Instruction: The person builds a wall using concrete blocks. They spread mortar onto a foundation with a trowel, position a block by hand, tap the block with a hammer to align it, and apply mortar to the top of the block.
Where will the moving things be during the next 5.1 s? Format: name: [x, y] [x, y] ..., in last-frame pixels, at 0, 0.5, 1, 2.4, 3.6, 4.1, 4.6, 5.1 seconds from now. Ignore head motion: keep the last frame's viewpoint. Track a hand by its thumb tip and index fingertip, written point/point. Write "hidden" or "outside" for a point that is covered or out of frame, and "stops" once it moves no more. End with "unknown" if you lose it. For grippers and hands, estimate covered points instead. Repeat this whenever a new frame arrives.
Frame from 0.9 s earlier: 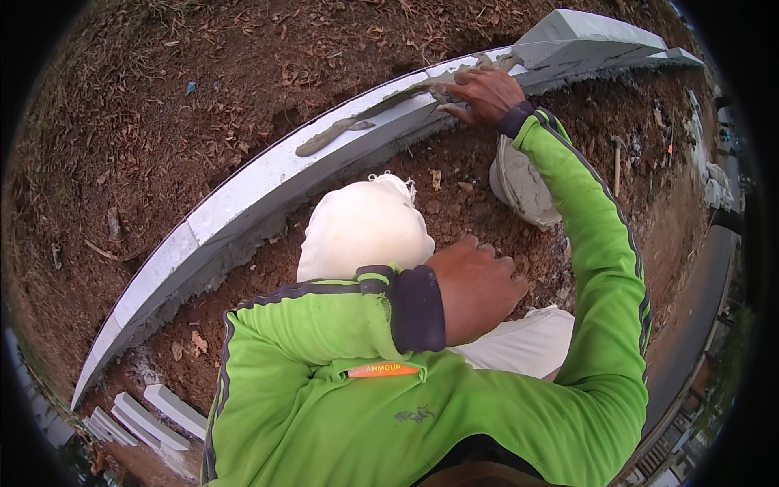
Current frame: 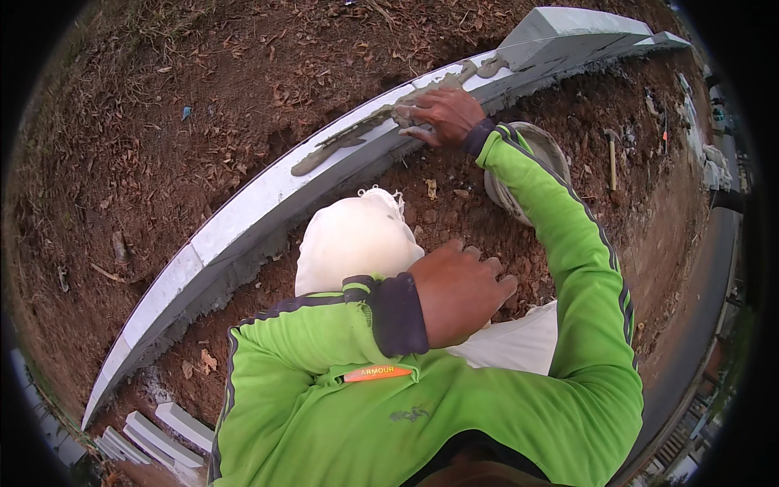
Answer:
metal mortar trowel: [392, 114] [459, 91] [555, 178] [270, 177] [293, 164] [289, 172] [299, 170] [318, 162]
left hand: [477, 317]/[500, 282] [468, 313]/[494, 277] [465, 314]/[494, 270] [482, 359]/[487, 312] [467, 380]/[452, 336] [479, 381]/[471, 332] [473, 370]/[471, 316] [463, 371]/[464, 315]
right hand: [405, 131]/[401, 109] [482, 126]/[492, 109] [555, 198]/[564, 205] [310, 175]/[307, 157] [334, 171]/[335, 153] [326, 175]/[327, 158] [331, 174]/[332, 158] [355, 177]/[354, 161]

